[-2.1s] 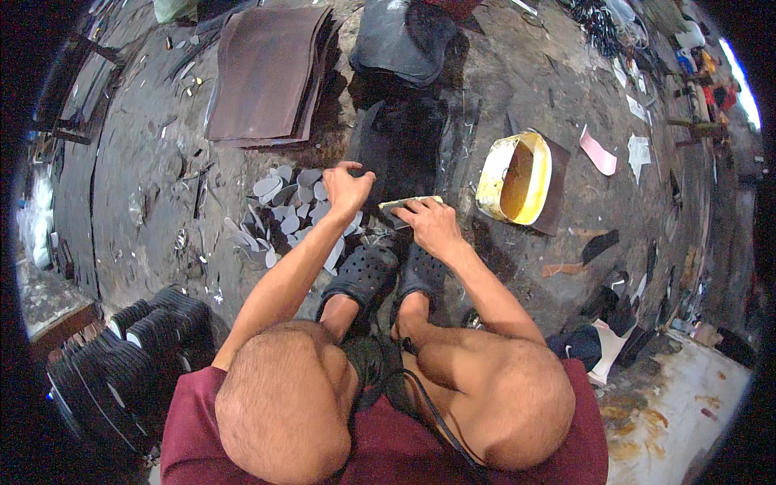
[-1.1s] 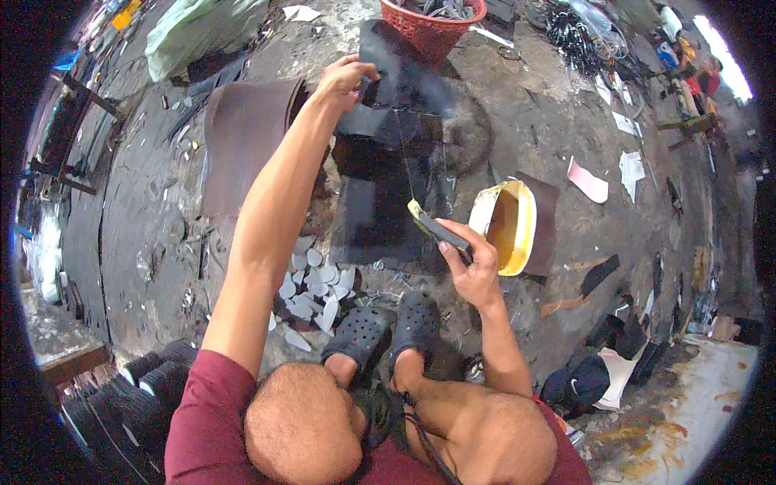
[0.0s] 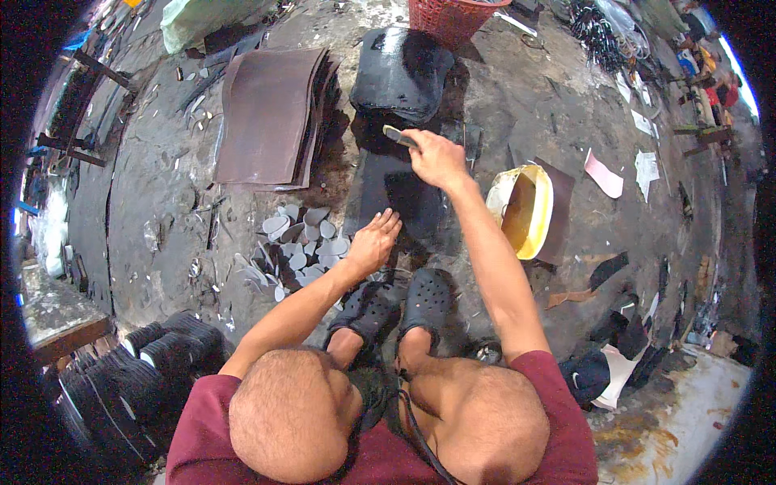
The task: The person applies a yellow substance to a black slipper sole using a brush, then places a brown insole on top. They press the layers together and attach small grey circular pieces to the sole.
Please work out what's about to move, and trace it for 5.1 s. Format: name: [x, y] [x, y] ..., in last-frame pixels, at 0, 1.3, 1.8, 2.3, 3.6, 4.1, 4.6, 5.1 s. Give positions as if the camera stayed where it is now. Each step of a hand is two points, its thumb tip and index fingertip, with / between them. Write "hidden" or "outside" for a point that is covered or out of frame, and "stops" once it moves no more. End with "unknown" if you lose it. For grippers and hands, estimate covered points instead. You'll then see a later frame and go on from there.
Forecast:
flat glue spreader brush: [401, 137] [393, 147] [362, 219] [362, 232] [421, 146] [431, 154] [424, 233] [399, 184]
left hand: [388, 243]/[400, 221] [404, 264]/[415, 232] [415, 301]/[431, 280] [415, 310]/[428, 295] [413, 267]/[422, 231] [410, 267]/[421, 229] [364, 241]/[360, 225] [367, 240]/[367, 217]
right hand: [417, 150]/[411, 133] [408, 156]/[401, 145] [379, 227]/[367, 215] [376, 244]/[364, 232] [432, 149]/[417, 139] [451, 160]/[434, 148] [439, 241]/[424, 228] [403, 198]/[389, 185]

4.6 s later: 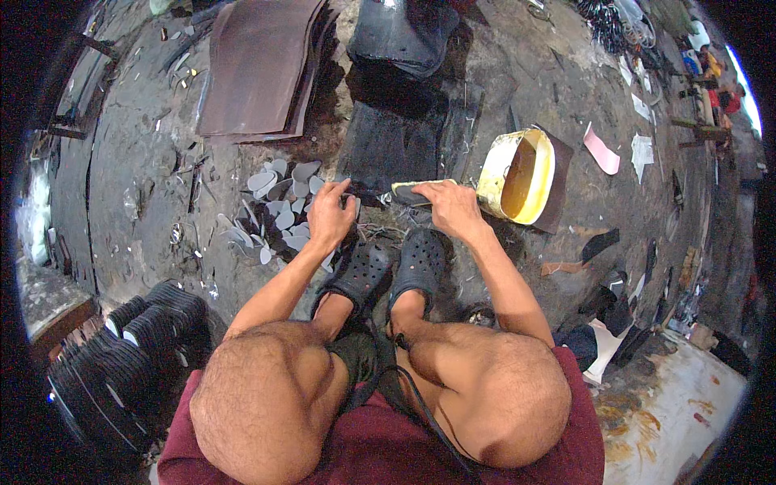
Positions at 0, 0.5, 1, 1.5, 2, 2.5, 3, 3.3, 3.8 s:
flat glue spreader brush: [417, 192] [393, 139] [366, 178] [366, 195] [446, 95] [455, 102] [407, 91] [367, 114] [376, 125]
left hand: [353, 199]/[349, 182] [356, 199]/[357, 174] [326, 180]/[324, 168] [324, 179]/[324, 166] [384, 191]/[391, 176] [371, 205]/[376, 188] [365, 204]/[373, 189] stops
right hand: [433, 201]/[417, 186] [396, 154]/[382, 141] [387, 190]/[370, 177] [391, 203]/[373, 185] [457, 109]/[456, 89] [439, 117]/[449, 107] [411, 102]/[415, 89] [394, 114]/[376, 105] [392, 129]/[385, 114]

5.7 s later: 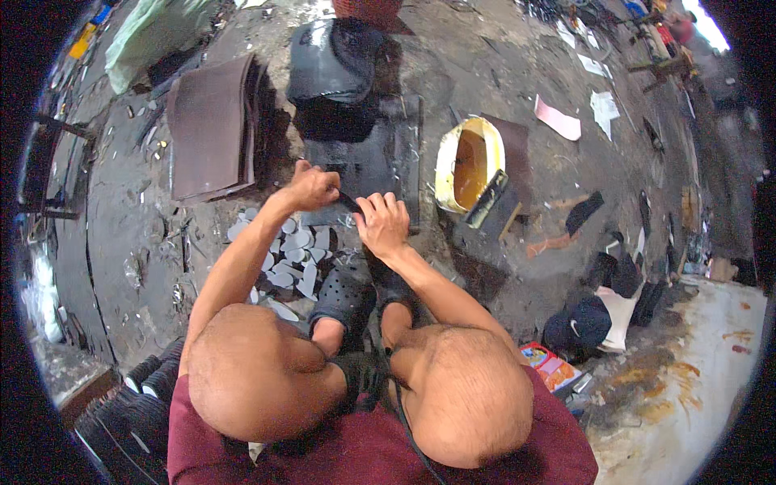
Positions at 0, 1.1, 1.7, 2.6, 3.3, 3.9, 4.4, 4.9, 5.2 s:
black rubber sheet: [352, 182] [354, 191] [352, 173] [335, 47] [303, 44] stops
left hand: [334, 192]/[332, 188] [330, 191]/[324, 184] [327, 194]/[335, 151] [295, 65]/[283, 45] [208, 115]/[187, 97] [192, 134]/[178, 143] [188, 134]/[182, 143] [188, 131]/[184, 140] [186, 132]/[184, 134]
right hand: [358, 213]/[360, 204] [357, 99]/[364, 94] [418, 200]/[396, 196] [365, 57]/[373, 45] [325, 79]/[332, 68] [232, 142]/[262, 137] [221, 132]/[262, 132] [214, 137]/[253, 136] [208, 152]/[238, 138]

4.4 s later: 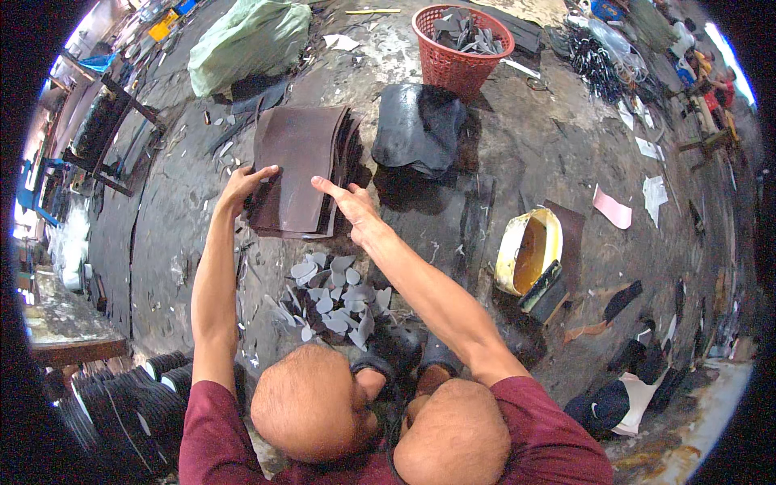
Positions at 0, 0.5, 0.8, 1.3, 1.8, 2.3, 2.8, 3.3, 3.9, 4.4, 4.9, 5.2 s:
stack of large brown sheets: [301, 170] [302, 167] [298, 165] [287, 144] [331, 139] [492, 133] [634, 254] [608, 307] [592, 303] stops
stack of rounded brown sheets: hidden hidden hidden [325, 175] [325, 175] [325, 175] [325, 175] [325, 175] [325, 175] [325, 175] [317, 176] [308, 178]
left hand: [275, 168]/[266, 173] [275, 165]/[267, 169] [274, 166]/[269, 165] [248, 132]/[241, 125] [287, 124]/[276, 112] [497, 203]/[458, 102] [631, 238]/[620, 189] [601, 304]/[589, 266] [583, 306]/[570, 280] [524, 251]/[533, 230] [285, 204]/[280, 203] [272, 193]/[270, 188]
right hand: [315, 181]/[348, 187] [305, 183]/[337, 187] [296, 195]/[324, 186] [298, 181]/[312, 163] [364, 171]/[352, 166] [440, 196]/[509, 163] [646, 304]/[632, 273] [619, 337]/[623, 328] [604, 320]/[610, 315] [617, 283]/[629, 268] [336, 242]/[325, 210] [311, 250]/[307, 209]

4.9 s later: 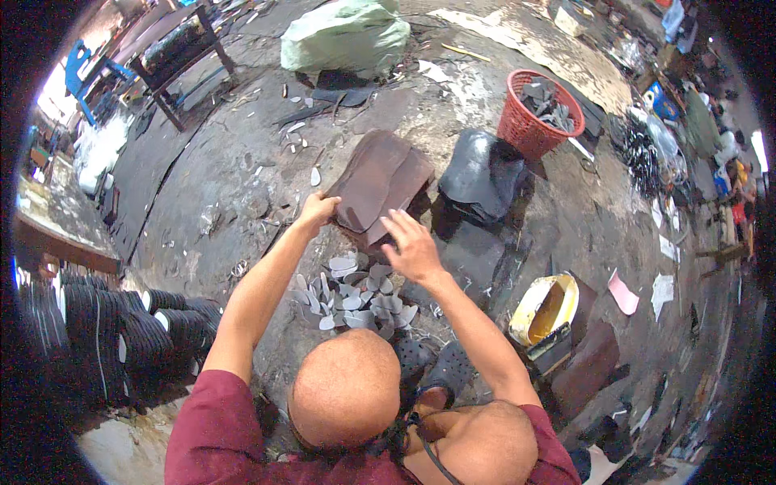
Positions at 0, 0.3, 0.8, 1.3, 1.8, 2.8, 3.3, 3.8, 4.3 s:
stack of rounded brown sheets: [381, 186] [379, 184] [384, 181] [390, 187] [403, 188] [449, 237] [470, 268] [464, 272] [463, 269]
bunch of small brown insole pieces: hidden hidden hidden hidden hidden [440, 240] [465, 267] stops
left hand: [343, 200]/[335, 197] [341, 184]/[337, 180] [329, 177]/[326, 171] [335, 191]/[346, 198] [356, 196]/[375, 192] [399, 207]/[404, 209] [446, 249]/[444, 248] [442, 252]/[439, 254] [438, 246]/[435, 253]
right hand: [385, 249]/[385, 217] [357, 249]/[367, 211] [367, 232]/[372, 207] [384, 226]/[386, 197] [406, 232]/[394, 203] [496, 266]/[479, 254] [508, 285]/[499, 276] [498, 285]/[494, 276] [496, 279]/[494, 273]

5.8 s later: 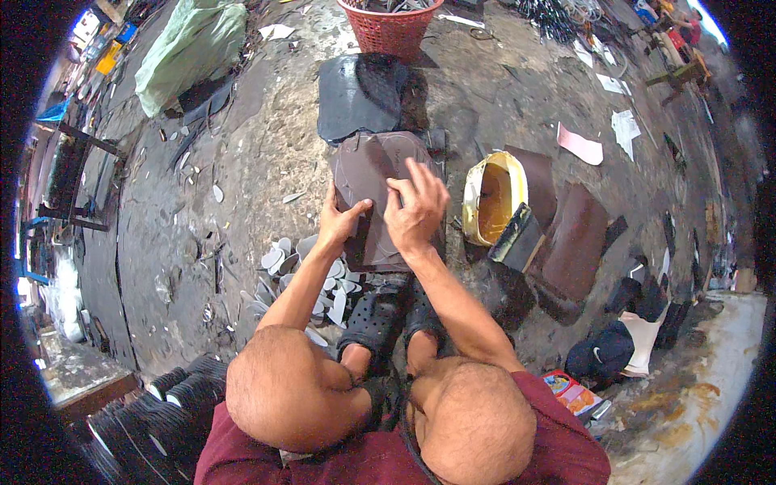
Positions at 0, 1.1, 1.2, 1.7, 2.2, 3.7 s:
bunch of small brown insole pieces: [377, 194] [385, 194] [384, 193] [384, 196] [328, 198] [336, 170]
left hand: [372, 203]/[339, 179] [370, 204]/[342, 181] [368, 204]/[346, 184] [369, 204]/[348, 178] [337, 206]/[327, 185] [315, 209]/[317, 189]
right hand: [393, 192]/[395, 180] [407, 194]/[431, 170] [400, 192]/[426, 168] [400, 179]/[422, 166] [357, 229]/[353, 215] [328, 218]/[331, 177]

